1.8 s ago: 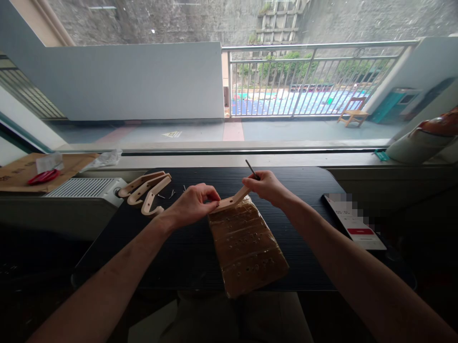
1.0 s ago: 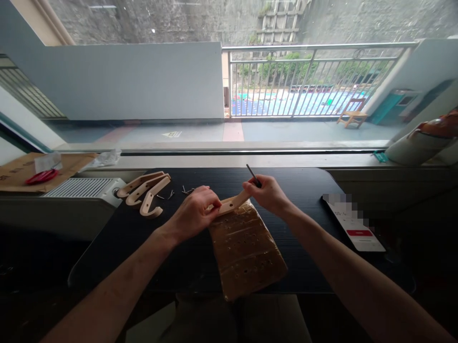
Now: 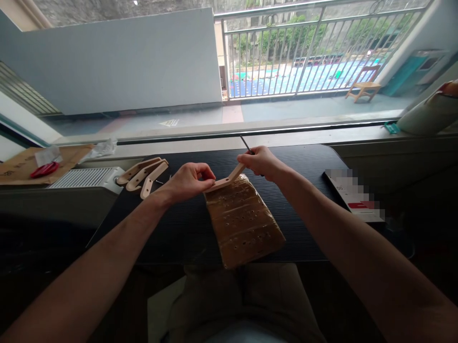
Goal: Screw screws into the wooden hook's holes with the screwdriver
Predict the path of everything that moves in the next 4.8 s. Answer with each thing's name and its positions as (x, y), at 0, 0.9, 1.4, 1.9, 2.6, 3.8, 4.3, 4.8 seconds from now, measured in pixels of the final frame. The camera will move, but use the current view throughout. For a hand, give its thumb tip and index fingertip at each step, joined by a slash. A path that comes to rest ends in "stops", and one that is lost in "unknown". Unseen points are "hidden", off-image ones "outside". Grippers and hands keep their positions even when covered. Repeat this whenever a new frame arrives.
wooden hook: (225, 182) (226, 181) (223, 180) (224, 180) (222, 179) (210, 186) (203, 190) (214, 188)
black-handled screwdriver: (249, 150) (254, 160) (252, 160) (253, 161) (251, 158) hidden hidden (201, 168)
left hand: (217, 182)/(217, 182) (214, 183)/(217, 187) (209, 183)/(217, 180) (210, 188)/(212, 172) (210, 188)/(213, 181) (209, 191)/(212, 185) (209, 189)/(209, 191) (209, 191)/(212, 188)
right hand: (238, 158)/(244, 163) (244, 163)/(247, 171) (241, 164)/(244, 171) (241, 165)/(245, 172) (253, 164)/(246, 159) unknown

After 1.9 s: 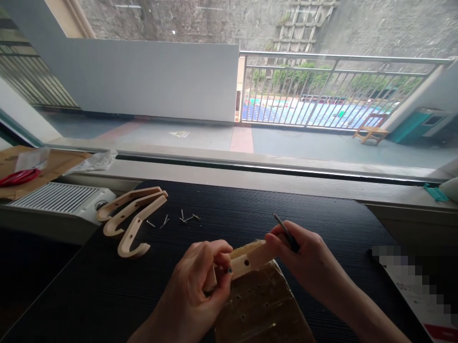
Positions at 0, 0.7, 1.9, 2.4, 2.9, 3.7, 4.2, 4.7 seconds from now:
wooden hook: (245, 263) (243, 261) (222, 269) (211, 278) (228, 274) (222, 276) (210, 276) (210, 279)
black-handled screwdriver: (288, 234) (295, 244) hidden hidden (221, 269) hidden hidden hidden
left hand: (222, 272)/(231, 251) (222, 273)/(228, 264) (220, 277)/(226, 272) (221, 275)/(221, 284) (219, 276)/(225, 273) (222, 274)/(226, 273) (221, 275)/(220, 280) (220, 274)/(219, 284)
right hand: (271, 239)/(273, 246) (300, 257)/(286, 242) unknown

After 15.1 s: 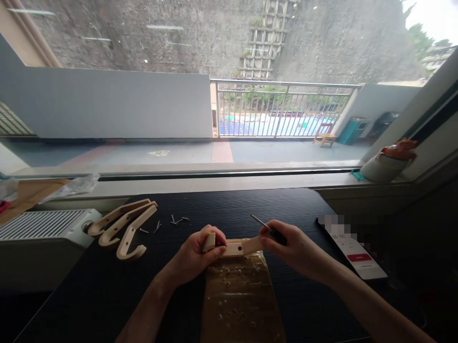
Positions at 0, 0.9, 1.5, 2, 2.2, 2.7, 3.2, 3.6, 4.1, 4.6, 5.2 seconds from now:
wooden hook: (237, 248) (231, 249) (231, 250) (233, 249) (233, 250) (239, 248) (238, 249) (239, 251) (238, 249) (235, 239) (229, 241)
black-handled screwdriver: (271, 230) (240, 239) (235, 241) (235, 238) (233, 237) (232, 231) (232, 233) (223, 237) (231, 233) (268, 219) (257, 205)
brown tape-wrapped block: (241, 296) (236, 316) (236, 316) (236, 316) (236, 316) (236, 316) (236, 316) (236, 316) (236, 316) (236, 316) (246, 323)
left hand: (224, 247)/(226, 247) (223, 246)/(225, 245) (225, 252)/(226, 243) (224, 247)/(227, 247) (225, 246)/(227, 246) (225, 248)/(228, 246) (228, 248)/(226, 247) (228, 249)/(225, 248) (228, 250)/(226, 249) (225, 235)/(224, 235) (222, 234)/(221, 237)
right hand: (265, 239)/(264, 242) (242, 241)/(252, 251) (242, 245)/(250, 253) (240, 243)/(250, 250) (239, 242)/(249, 246) (238, 240)/(248, 243) (237, 243)/(247, 244) (233, 245)/(241, 241) (243, 239)/(244, 245) (257, 232)/(259, 217) (252, 216)/(250, 214)

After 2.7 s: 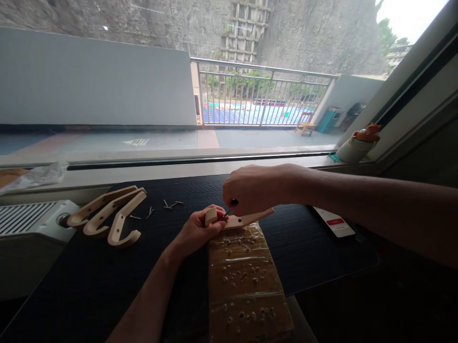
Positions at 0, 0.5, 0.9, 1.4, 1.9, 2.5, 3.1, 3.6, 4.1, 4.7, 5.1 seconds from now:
wooden hook: (238, 221) (237, 222) (238, 223) (237, 222) (234, 213) (228, 216) (228, 220) (226, 224) (226, 224) (228, 220) (226, 218)
black-handled screwdriver: (233, 203) (233, 205) (225, 209) (233, 205) (265, 191) (252, 182) (254, 187) (252, 188) (256, 184) (261, 180) (258, 180)
left hand: (225, 222)/(227, 221) (228, 222)/(225, 222) (228, 223)/(224, 223) (227, 223)/(225, 223) (225, 210)/(222, 211) (221, 210)/(220, 214) (218, 215)/(214, 214) (215, 218)/(211, 220) (217, 221)/(213, 223) (221, 219)/(217, 215) (221, 218)/(212, 209)
right hand: (240, 211)/(250, 211) (238, 213)/(248, 213) (234, 215)/(242, 210) (243, 210)/(246, 213) (256, 202)/(255, 192) (248, 192)/(245, 191) (247, 198)/(244, 193) (247, 200)/(243, 195) (248, 196)/(246, 191) (252, 190)/(250, 186) (250, 191)/(248, 187)

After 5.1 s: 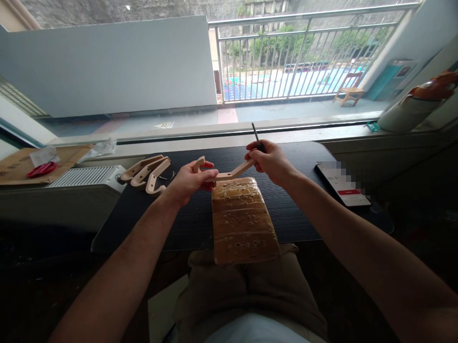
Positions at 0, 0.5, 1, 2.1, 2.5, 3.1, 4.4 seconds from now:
black-handled screwdriver: (258, 142) (259, 148) (259, 152) (261, 152) (259, 153) (258, 152) (243, 175)
left hand: (221, 173)/(216, 168) (224, 176)/(217, 173) (225, 179)/(218, 174) (224, 180)/(220, 175) (221, 180)/(217, 175) (221, 181)/(216, 177) (218, 177)/(216, 181)
right hand: (250, 152)/(249, 149) (252, 157)/(250, 154) (251, 160)/(250, 158) (252, 160)/(251, 158) (251, 160)/(249, 158) (251, 160)/(249, 158) (245, 176)/(239, 181)

